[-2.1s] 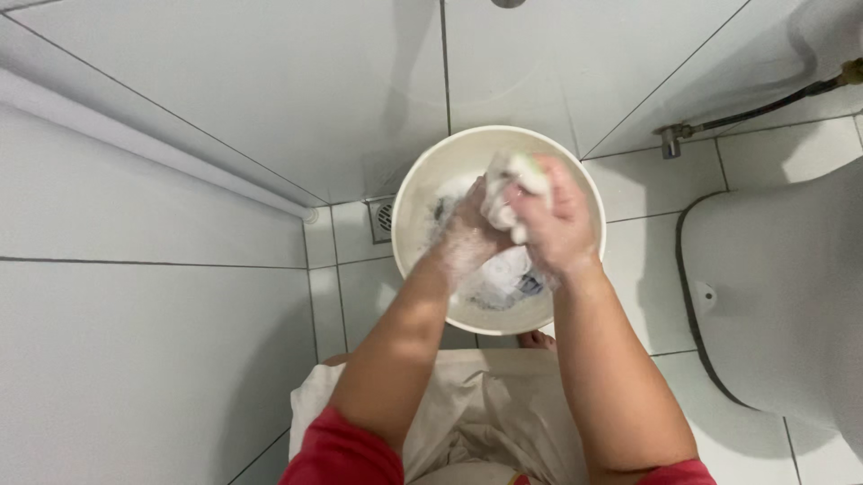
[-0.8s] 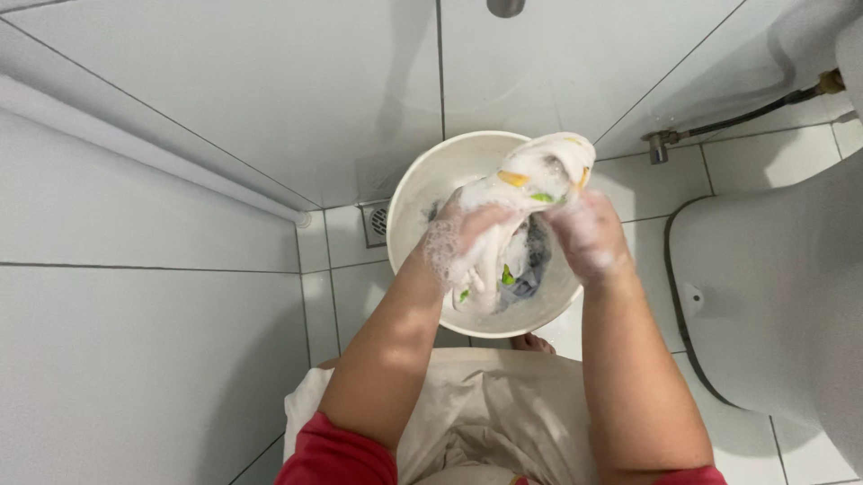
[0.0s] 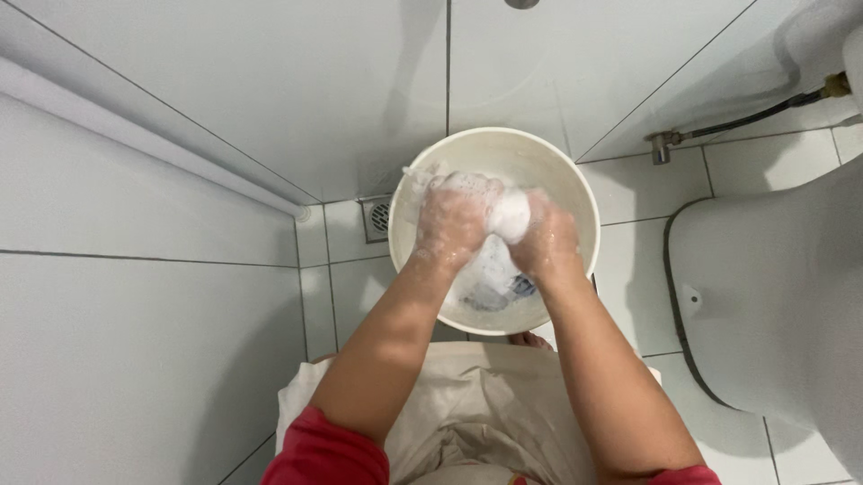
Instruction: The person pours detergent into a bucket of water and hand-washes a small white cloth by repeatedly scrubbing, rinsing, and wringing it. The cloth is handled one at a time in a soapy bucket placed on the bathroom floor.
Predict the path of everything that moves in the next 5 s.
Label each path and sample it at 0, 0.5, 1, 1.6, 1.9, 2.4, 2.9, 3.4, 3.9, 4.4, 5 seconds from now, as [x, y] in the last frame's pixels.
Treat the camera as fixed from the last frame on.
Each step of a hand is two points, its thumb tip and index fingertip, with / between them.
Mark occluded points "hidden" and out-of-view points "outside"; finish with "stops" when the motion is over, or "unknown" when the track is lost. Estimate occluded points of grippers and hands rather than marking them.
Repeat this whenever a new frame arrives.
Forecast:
white cloth with green and orange print: [502, 213] [500, 217] [480, 250] [499, 223] [499, 214] [522, 177] [515, 177] [508, 183] [531, 188] [720, 209] outside
left hand: [487, 206]/[490, 202] [487, 210]/[495, 187] [508, 253]/[500, 250] [483, 203]/[483, 200] [486, 193]/[485, 183] [524, 195]/[506, 177] [515, 187]/[503, 169] [523, 200]/[510, 177] [534, 214]/[534, 188] [481, 199]/[481, 195] [494, 238]/[487, 223]
right hand: [504, 229]/[522, 191] [495, 239]/[494, 218] [495, 216]/[499, 203] [495, 254]/[498, 242] [497, 258]/[494, 235] [512, 199]/[523, 171] [480, 227]/[489, 196] [566, 189]/[532, 184] [547, 188]/[529, 188] [754, 217]/[749, 199] outside

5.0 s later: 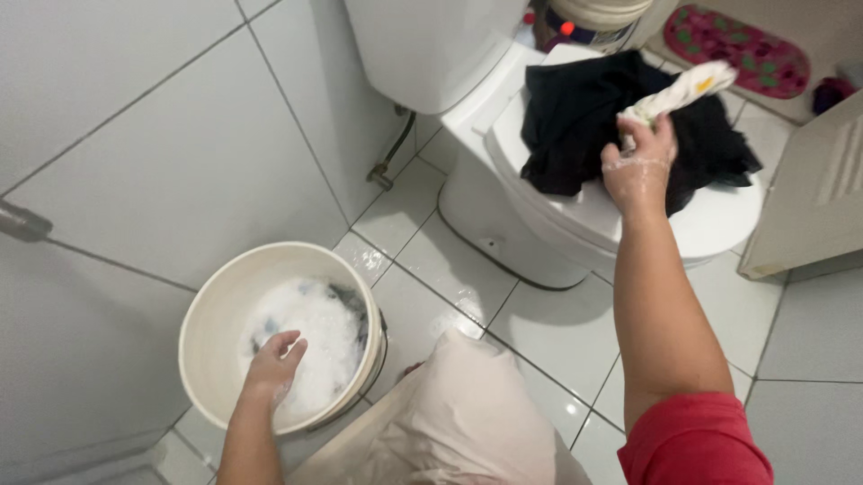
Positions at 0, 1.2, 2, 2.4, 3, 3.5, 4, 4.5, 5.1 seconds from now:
white cloth with colorful car print: hidden hidden [252, 325] [238, 334] [281, 336] [276, 320] [224, 327] [261, 334] [260, 305]
left hand: [304, 339]/[296, 332] [249, 354]/[244, 351] [206, 327]/[216, 323] [191, 325]/[199, 323] [240, 322]/[269, 322] [277, 318]/[260, 306] [161, 333]/[191, 324] [242, 321]/[268, 317] [261, 317]/[266, 318]
right hand: [610, 145]/[618, 120] [321, 382]/[311, 362] [279, 315]/[266, 299] [255, 340]/[249, 328] [246, 312]/[251, 316] [269, 272]/[279, 285] [252, 294]/[241, 299] [238, 311]/[248, 315] [265, 292]/[266, 292]

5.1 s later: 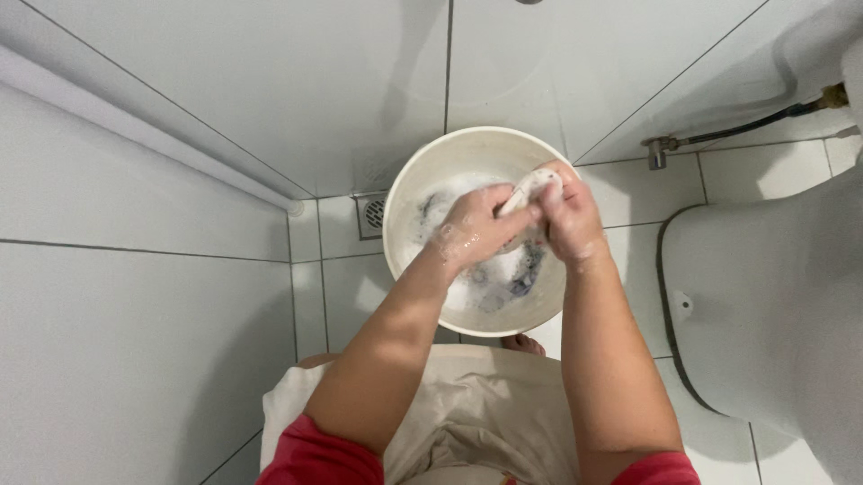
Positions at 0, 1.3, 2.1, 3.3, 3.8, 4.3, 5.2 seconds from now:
white cloth with colorful car print: [527, 199] [508, 223] [515, 250] [499, 213] [511, 238] [509, 221] [511, 239]
left hand: [531, 215]/[521, 215] [522, 189]/[519, 184] [503, 186]/[514, 209] [482, 165]/[490, 164] [497, 200]/[509, 213] [519, 222]/[514, 209] [509, 204]/[519, 212]
right hand: [540, 191]/[534, 189] [534, 195]/[527, 194] [543, 224]/[538, 229] [526, 228]/[534, 207] [519, 214]/[513, 220] [522, 214]/[522, 212] [519, 202]/[520, 206]

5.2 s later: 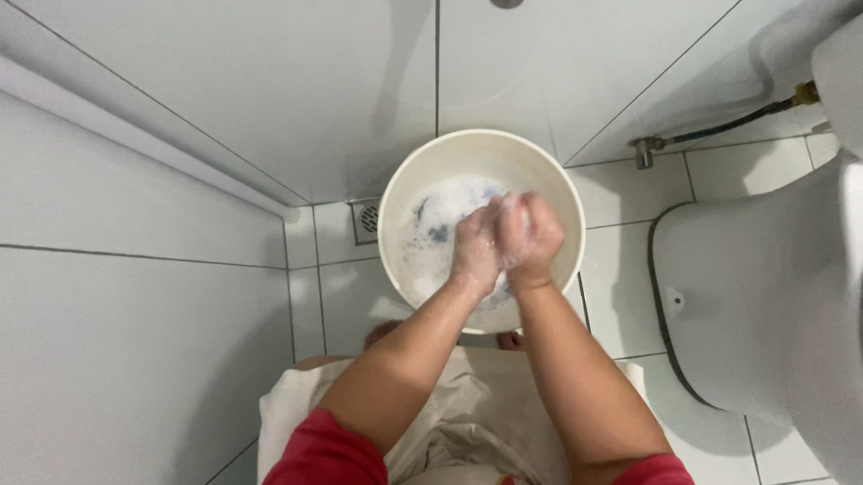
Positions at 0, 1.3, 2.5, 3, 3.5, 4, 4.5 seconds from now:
white cloth with colorful car print: [504, 234] [514, 241] [511, 242] [502, 230] [499, 213] [513, 236] [506, 223]
left hand: [502, 201]/[512, 209] [491, 190]/[505, 217] [496, 192]/[512, 217] [514, 185]/[519, 194] [487, 176]/[500, 179] [493, 193]/[503, 214] [526, 223]/[516, 211]
right hand: [511, 198]/[513, 202] [527, 205]/[523, 221] [518, 204]/[513, 210] [516, 204]/[521, 188] [525, 215]/[535, 190] [513, 202]/[511, 218] [527, 197]/[526, 198]

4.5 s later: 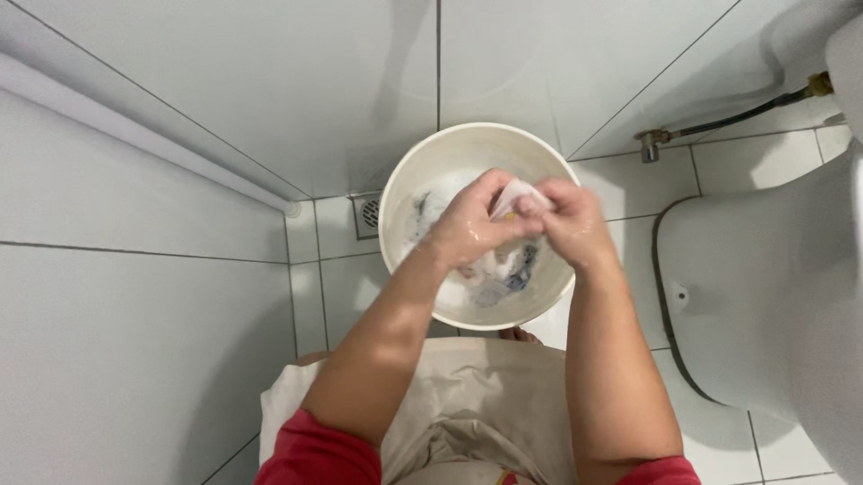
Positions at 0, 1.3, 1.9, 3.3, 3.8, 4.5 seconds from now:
white cloth with colorful car print: [510, 220] [507, 232] [490, 228] [516, 211] [525, 219] [527, 200]
left hand: [530, 219]/[519, 208] [536, 212]/[528, 202] [488, 182]/[500, 198] [504, 222]/[499, 206] [502, 191]/[510, 210] [516, 217]/[507, 211]
right hand: [531, 193]/[530, 194] [546, 181]/[536, 176] [538, 192]/[521, 210] [554, 190]/[558, 183] [552, 198]/[533, 201] [567, 165]/[566, 168]

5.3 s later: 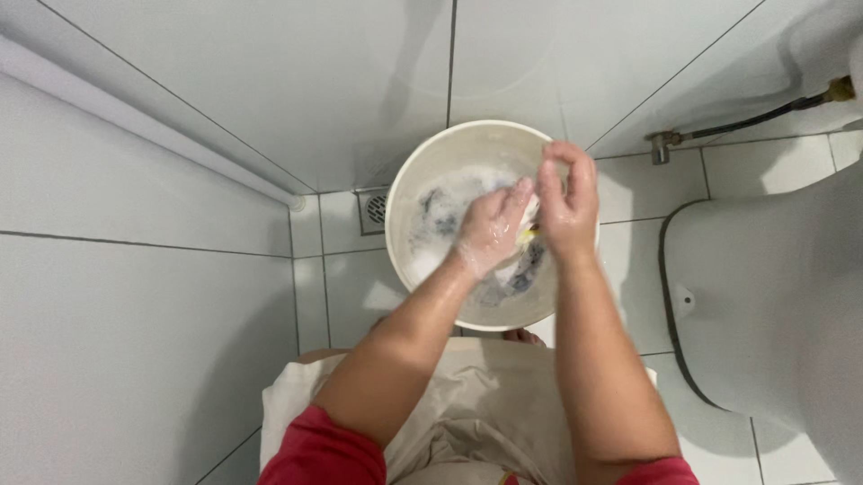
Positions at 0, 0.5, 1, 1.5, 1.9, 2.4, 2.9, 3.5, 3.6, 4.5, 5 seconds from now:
white cloth with colorful car print: [529, 224] [532, 222] [513, 236] [518, 241] [523, 210] [510, 248] [544, 208] [500, 192] [496, 201] [514, 180] [476, 209]
left hand: [528, 199]/[526, 206] [520, 208]/[526, 197] [504, 191]/[522, 216] [541, 200]/[537, 210] [516, 221]/[520, 214] [508, 189]/[524, 214] [553, 234]/[545, 213] [460, 152]/[468, 155] [461, 155]/[466, 167] [523, 206]/[523, 153] [491, 184]/[483, 185]
right hand: [540, 176]/[542, 183] [546, 217]/[562, 176] [528, 201]/[523, 216] [549, 193]/[550, 172] [560, 207]/[551, 193] [511, 217]/[509, 218] [564, 164]/[568, 167] [553, 184]/[553, 181] [556, 195]/[555, 199] [574, 176]/[545, 175] [498, 215]/[511, 204]

